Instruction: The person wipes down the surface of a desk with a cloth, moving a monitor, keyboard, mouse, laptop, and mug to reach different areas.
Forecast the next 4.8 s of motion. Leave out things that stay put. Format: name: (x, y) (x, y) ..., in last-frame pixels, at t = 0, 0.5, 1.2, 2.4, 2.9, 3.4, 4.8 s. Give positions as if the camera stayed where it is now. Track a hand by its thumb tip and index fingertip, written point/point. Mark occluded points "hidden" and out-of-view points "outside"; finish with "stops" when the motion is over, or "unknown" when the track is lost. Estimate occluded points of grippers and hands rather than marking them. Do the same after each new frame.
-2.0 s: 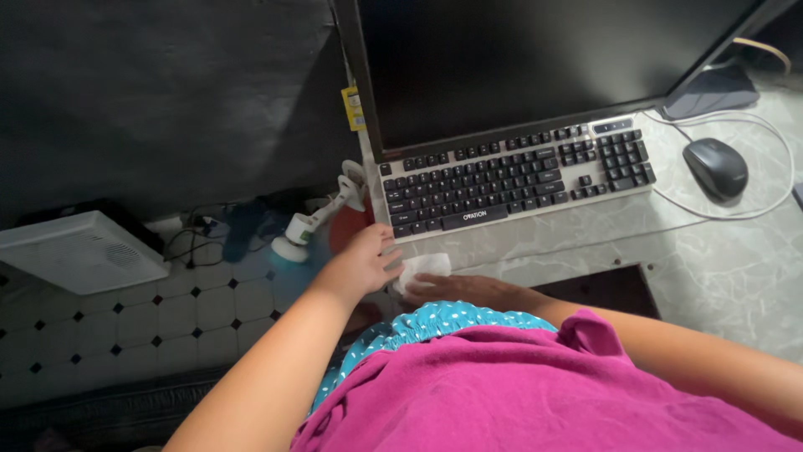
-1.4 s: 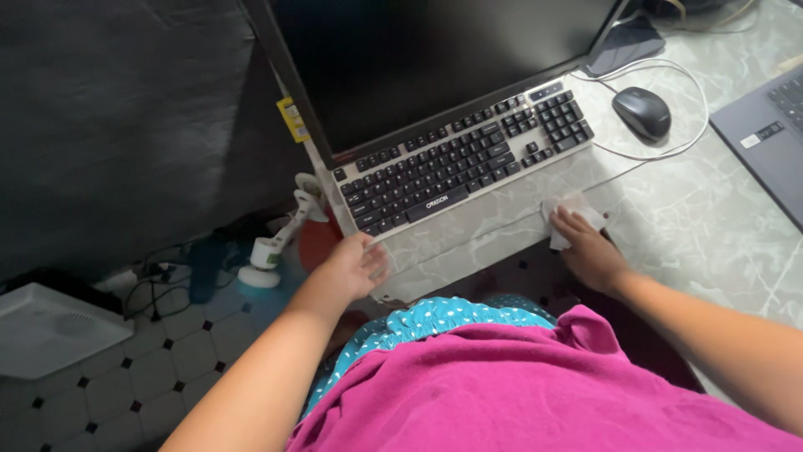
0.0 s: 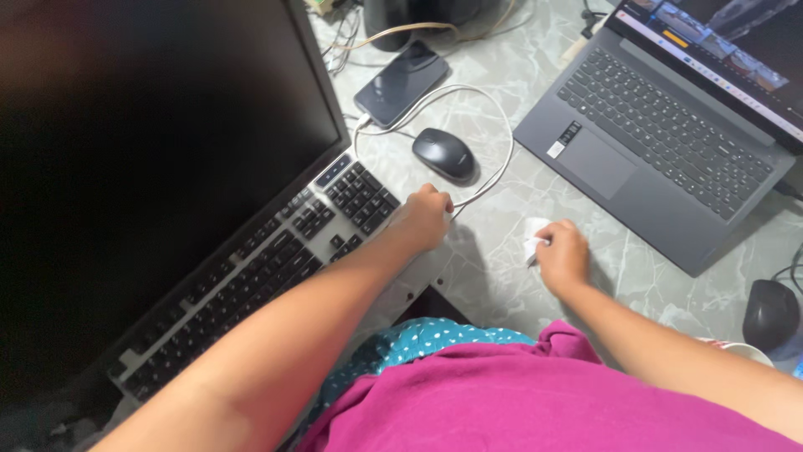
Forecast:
white wipe: (536, 239) (483, 254) (493, 249) stops
black smartphone: (401, 84) (401, 84) (401, 84) (437, 58) outside (446, 143) (269, 312)
white charging cable: (492, 183) (497, 207) (499, 161) (497, 190) (519, 189) (485, 241) (360, 319)
left hand: (443, 218)/(449, 213) (441, 220)/(453, 214) (432, 136)/(430, 114) (434, 115)/(402, 60) (517, 52)/(467, 22) (463, 183)/(447, 186) (288, 347)/(231, 303)
right hand: (543, 242)/(540, 238) (493, 262)/(480, 252) (499, 191)/(496, 192) (501, 187)/(507, 193) (544, 120)/(539, 127) (494, 178)/(482, 179) (374, 300)/(376, 307)

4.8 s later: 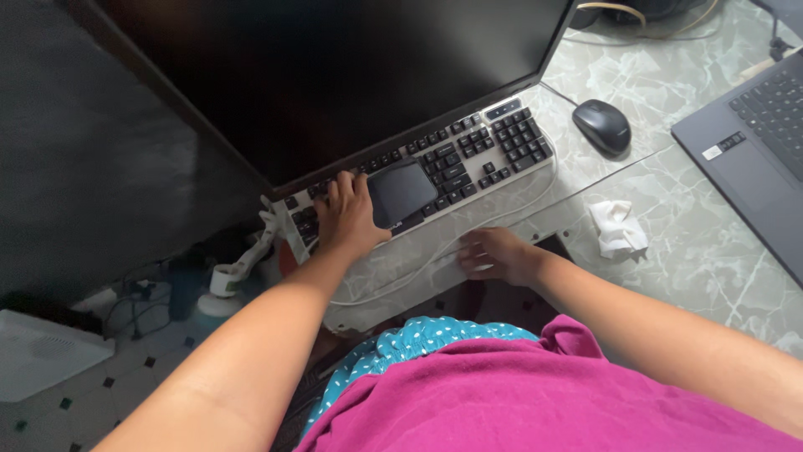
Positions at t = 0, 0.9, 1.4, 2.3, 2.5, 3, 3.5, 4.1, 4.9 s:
white wipe: (617, 229) (617, 229) (619, 249) (690, 220) (671, 215) (701, 239) (656, 157) (658, 120) (658, 65)
black smartphone: (390, 197) (374, 208) (346, 214) stops
white charging cable: (445, 251) (487, 224) stops
black wired mouse: (602, 127) (602, 127) (602, 127) (602, 136) (602, 138) (587, 140) (623, 77) (576, 130) (560, 155)
left hand: (387, 237)/(359, 175) (429, 213)/(424, 172) (502, 203)/(506, 194) (590, 152)/(610, 128) (591, 156)/(620, 129) (575, 144)/(617, 131) (610, 103)/(646, 46) (556, 138)/(604, 107) (545, 152)/(580, 142)
right hand: (468, 240)/(464, 248) (536, 245)/(535, 242) (604, 282)/(596, 260) (659, 251)/(665, 227) (630, 248)/(638, 218) (663, 277)/(659, 247) (642, 193)/(638, 174) (626, 176)/(616, 140) (642, 116)/(637, 75)

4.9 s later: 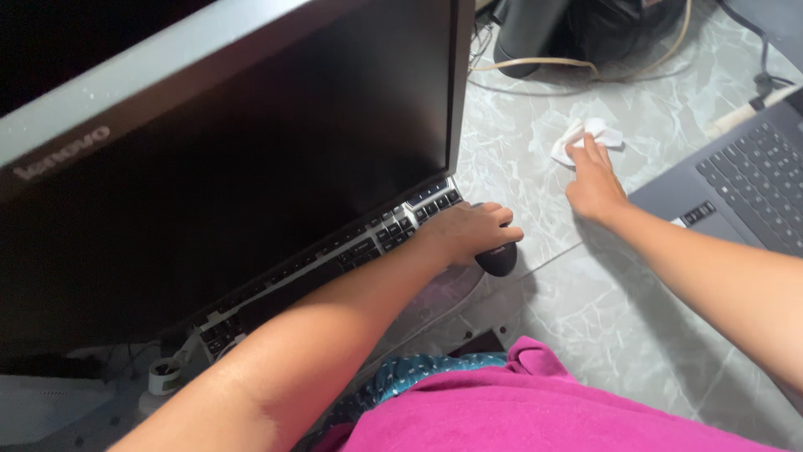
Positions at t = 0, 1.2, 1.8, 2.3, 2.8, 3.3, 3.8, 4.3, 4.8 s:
white wipe: (585, 141) (469, 119) (587, 126) (589, 172) (541, 188) (539, 174) (609, 162) (572, 180) (556, 175)
black wired mouse: (493, 247) (506, 244) (504, 244) (503, 239) (494, 226) (490, 227) (496, 232) (496, 232) (487, 231)
left hand: (476, 249)/(510, 239) (483, 249)/(529, 229) (492, 239)/(521, 230) (490, 237)/(523, 226) (480, 232)/(521, 215) (473, 246)/(518, 220) (477, 251)/(523, 225) (495, 250)/(516, 208) (500, 242)/(506, 207)
right hand: (577, 187)/(568, 146) (478, 167)/(449, 147) (554, 165)/(568, 130) (600, 174)/(592, 169) (552, 206)/(538, 184) (539, 204)/(521, 172) (605, 192)/(594, 155) (578, 217)/(548, 184) (561, 205)/(550, 170)

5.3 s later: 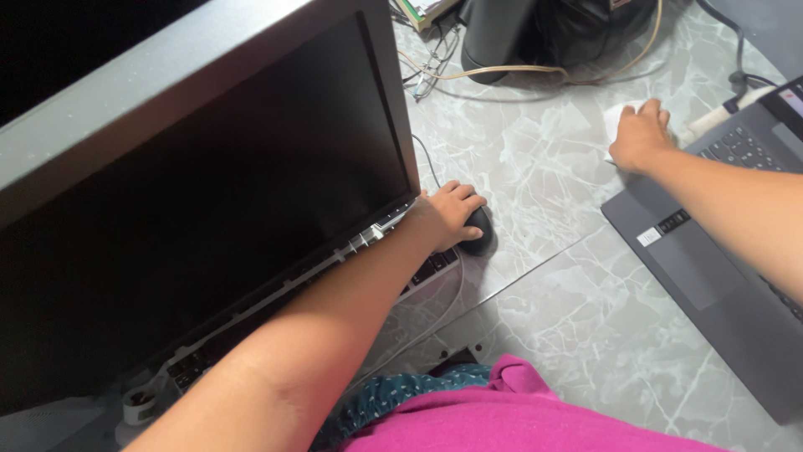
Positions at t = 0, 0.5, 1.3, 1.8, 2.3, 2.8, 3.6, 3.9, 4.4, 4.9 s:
white wipe: (620, 124) (515, 149) (534, 271) (558, 329) outside outside outside outside outside outside
black wired mouse: (472, 225) (473, 226) (458, 236) (473, 308) stops
white floral mug: hidden hidden hidden hidden outside outside outside outside outside (546, 256)
left hand: (478, 236)/(483, 202) (477, 239)/(483, 203) (476, 275)/(479, 231) (462, 383)/(475, 347) outside/(468, 447) outside outside outside outside (596, 322)/(550, 250)
right hand: (617, 146)/(629, 114) (535, 184)/(497, 154) (537, 310)/(515, 266) (551, 369)/(543, 320) outside outside outside outside outside outside

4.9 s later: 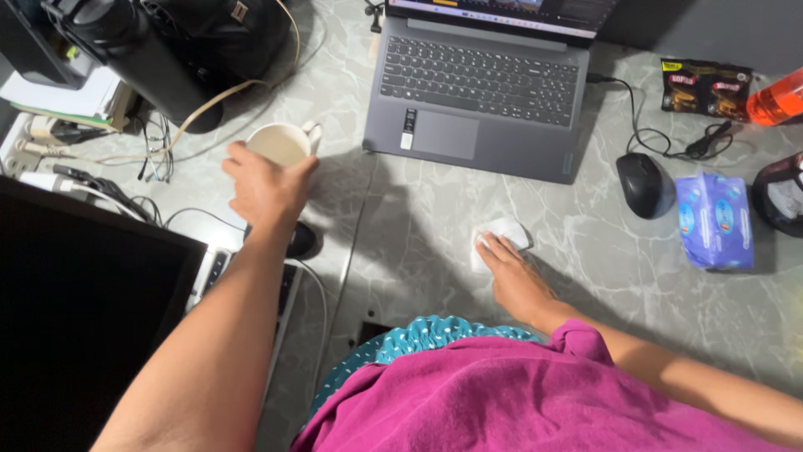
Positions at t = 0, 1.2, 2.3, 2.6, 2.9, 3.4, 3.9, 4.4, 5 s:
white wipe: (499, 241) (547, 223) (546, 166) (500, 164) (538, 168) (527, 178) (514, 169) (496, 208) (472, 204)
white floral mug: (279, 152) (266, 163) stops
left hand: (316, 159)/(239, 143) (384, 166)/(370, 152) (383, 163)/(367, 156) (384, 166)/(366, 155) (385, 167)/(368, 155) (384, 167)/(368, 154) (384, 171)/(371, 155) (377, 186)/(374, 165) (378, 165)/(382, 169)
right hand: (503, 278)/(480, 245) (552, 241)/(556, 213) (555, 193)/(556, 155) (525, 193)/(512, 154) (548, 192)/(546, 156) (540, 201)/(525, 171) (527, 191)/(517, 159) (508, 234)/(500, 197) (458, 236)/(465, 194)

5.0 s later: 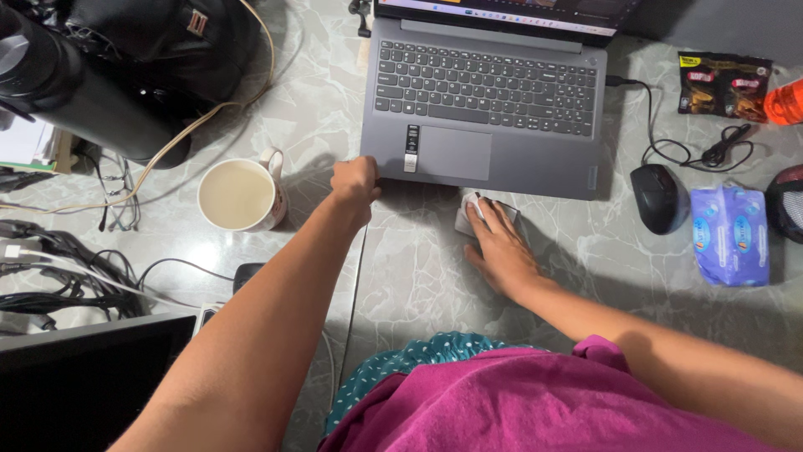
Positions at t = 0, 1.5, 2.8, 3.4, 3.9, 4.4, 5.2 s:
white wipe: (481, 215) (438, 194) (458, 246) (396, 269) (496, 244) (436, 279) (408, 256)
gray laptop: (486, 89) (477, 80) (470, 84) (481, 85) (485, 84) (492, 94) (480, 101)
left hand: (370, 170)/(374, 172) (348, 134)/(368, 142) (352, 143)/(367, 151) (370, 159)/(373, 162) (368, 151)/(367, 149) (359, 157)/(362, 157) (363, 295)/(367, 266)
right hand: (466, 250)/(472, 204) (437, 213)/(442, 190) (463, 303)/(442, 252) (410, 320)/(383, 272) (488, 300)/(472, 243) (448, 325)/(426, 276) (412, 305)/(396, 257)

